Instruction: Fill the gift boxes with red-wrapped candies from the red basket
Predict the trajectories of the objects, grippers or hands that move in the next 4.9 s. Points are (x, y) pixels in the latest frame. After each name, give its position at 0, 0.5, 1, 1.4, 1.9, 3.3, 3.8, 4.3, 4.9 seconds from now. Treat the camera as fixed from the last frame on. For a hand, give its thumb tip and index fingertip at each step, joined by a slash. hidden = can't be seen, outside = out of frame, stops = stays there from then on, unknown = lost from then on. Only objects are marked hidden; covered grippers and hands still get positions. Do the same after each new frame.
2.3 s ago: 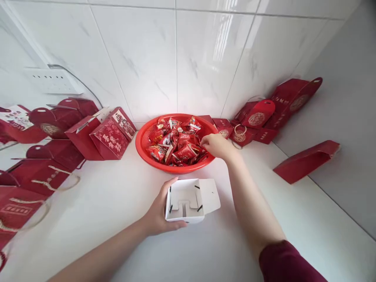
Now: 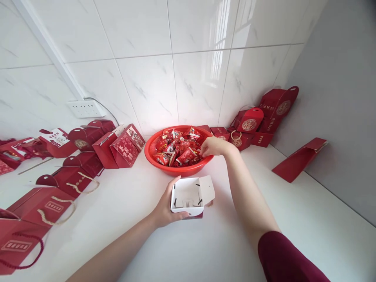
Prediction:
red gift box with white lining and beige rope handles: (188, 197) (187, 198) (187, 200) (188, 200) (187, 200) (188, 200) (190, 201) (191, 205) (192, 200)
red candy packet with white label: hidden hidden hidden hidden hidden (192, 159) (187, 178) (188, 208) (187, 206)
left hand: (187, 216)/(180, 178) (184, 216)/(180, 179) (184, 220)/(180, 180) (183, 220)/(180, 179) (183, 219)/(179, 180) (185, 221)/(180, 180) (189, 222)/(180, 181) (191, 224)/(179, 180) (176, 214)/(175, 178)
right hand: (205, 156)/(201, 157) (203, 156)/(201, 158) (203, 160)/(199, 163) (196, 145)/(197, 147) (203, 132)/(204, 134) (193, 155)/(192, 155) (186, 171)/(182, 176) (195, 200)/(198, 207) (190, 195)/(192, 204)

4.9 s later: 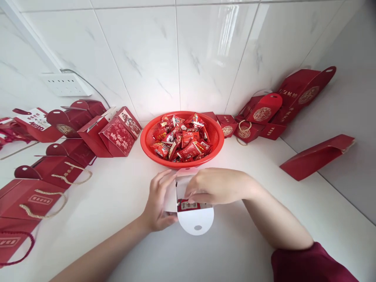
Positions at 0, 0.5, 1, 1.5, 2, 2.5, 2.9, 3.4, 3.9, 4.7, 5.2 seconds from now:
flat red candy packet: hidden hidden hidden (173, 140) (188, 147) (187, 147) (187, 146) (190, 140) (190, 140) hidden hidden
left hand: (177, 220)/(175, 176) (177, 154)/(175, 158) (171, 152)/(171, 155) (166, 138)/(165, 143) (180, 144)/(177, 150) (178, 144)/(175, 150) (177, 145)/(177, 149) (184, 158)/(176, 168) (176, 148)/(178, 155) (168, 150)/(169, 149) (168, 156)/(165, 162)
right hand: (193, 200)/(195, 210) (248, 281)/(271, 278) (235, 222)/(233, 221) (207, 161)/(205, 161) (192, 150)/(189, 148) (190, 149)/(188, 147) (194, 144)/(190, 143) (207, 136)/(204, 137) (198, 146)/(200, 153) (191, 150)/(184, 154) (197, 138)/(189, 137)

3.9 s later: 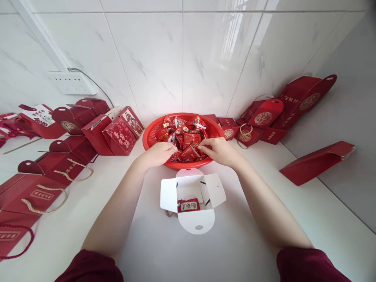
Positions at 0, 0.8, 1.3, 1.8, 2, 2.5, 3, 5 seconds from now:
left hand: (178, 148)/(180, 155) (171, 150)/(171, 149) (170, 155)/(167, 162) (171, 159)/(157, 165) (172, 159)/(156, 163) (171, 159)/(158, 165) (171, 158)/(161, 166) (152, 149)/(158, 156)
right hand: (200, 147)/(202, 154) (193, 151)/(186, 154) (199, 139)/(191, 138) (185, 157)/(183, 156) (188, 158)/(182, 155) (191, 147)/(188, 151) (197, 150)/(188, 148) (200, 164)/(197, 167)

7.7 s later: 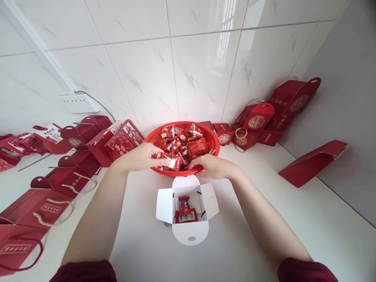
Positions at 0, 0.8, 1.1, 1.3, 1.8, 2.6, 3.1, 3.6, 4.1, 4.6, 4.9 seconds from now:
red gift box with white lining and beige rope handles: (189, 209) (189, 209) (189, 209) (189, 209) (189, 209) (189, 218) (189, 225) (184, 220) (184, 209) (172, 202) (169, 200)
red and gold candy packet: (173, 163) (196, 171) (190, 193) (196, 206) (197, 207) hidden hidden hidden hidden hidden hidden
left hand: (171, 163)/(158, 168) (176, 192)/(180, 185) (168, 189)/(172, 181) (167, 189)/(171, 181) (159, 198)/(165, 184) (181, 239)/(182, 216) (179, 246)/(178, 195) (169, 219)/(181, 201) (184, 227)/(178, 194) (160, 209)/(171, 189) (170, 210)/(174, 190)
right hand: (198, 174)/(189, 174) (200, 178)/(193, 172) (192, 197)/(194, 193) (196, 200)/(198, 203) (231, 198)/(229, 177) (204, 218)/(202, 200) (203, 231)/(197, 206) (199, 241)/(191, 217) (194, 226)/(187, 212) (190, 245)/(178, 224) (194, 243)/(179, 237)

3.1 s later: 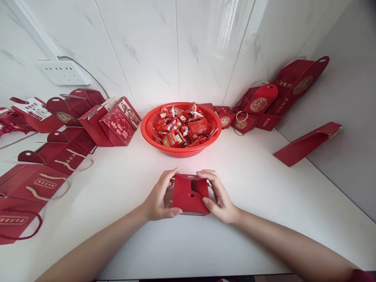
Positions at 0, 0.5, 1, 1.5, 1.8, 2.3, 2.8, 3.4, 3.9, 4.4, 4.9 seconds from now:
red gift box with white lining and beige rope handles: (190, 193) (186, 190) (185, 181) (173, 175) (171, 173) (142, 167) (97, 158) (48, 121) (59, 125) stops
left hand: (182, 211)/(179, 168) (171, 189)/(182, 174) (184, 197)/(180, 166) (162, 181)/(172, 163) (171, 183)/(175, 164) (150, 176)/(141, 155) (79, 149)/(83, 144) (46, 117)/(27, 107) (62, 126)/(44, 118) (64, 125)/(41, 115) (139, 157)/(142, 148)
right hand: (204, 198)/(198, 176) (200, 206)/(192, 187) (194, 197)/(188, 183) (191, 212)/(179, 193) (194, 210)/(181, 205) (196, 208)/(184, 203) (197, 207)/(186, 202) (194, 201)/(183, 196) stops

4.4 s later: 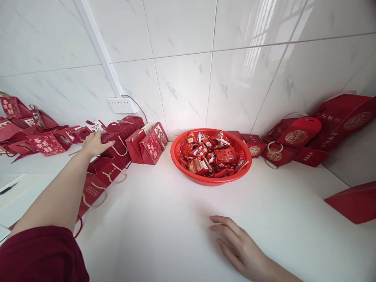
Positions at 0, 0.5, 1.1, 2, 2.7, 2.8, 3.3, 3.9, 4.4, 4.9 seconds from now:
red gift box with gold emblem and dark red cord handles: (349, 117) (349, 117) (349, 117) (368, 98) (235, 243) (236, 245) (223, 223) (209, 214) (215, 222) (224, 215)
left hand: (118, 142)/(106, 133) (172, 178)/(175, 170) (221, 217)/(228, 197) (223, 212)/(227, 194) (222, 221)/(219, 223) (229, 227)/(222, 227) (207, 200)/(200, 204) (188, 185)/(189, 182) (202, 204)/(194, 202) (218, 228)/(204, 217)
right hand: (225, 240)/(212, 232) (224, 239)/(212, 229) (296, 141)/(318, 127) outside (230, 202)/(228, 206) (226, 209)/(228, 205) (245, 207)/(243, 206) (228, 218)/(220, 217) (232, 222)/(234, 230) (227, 234)/(235, 224)

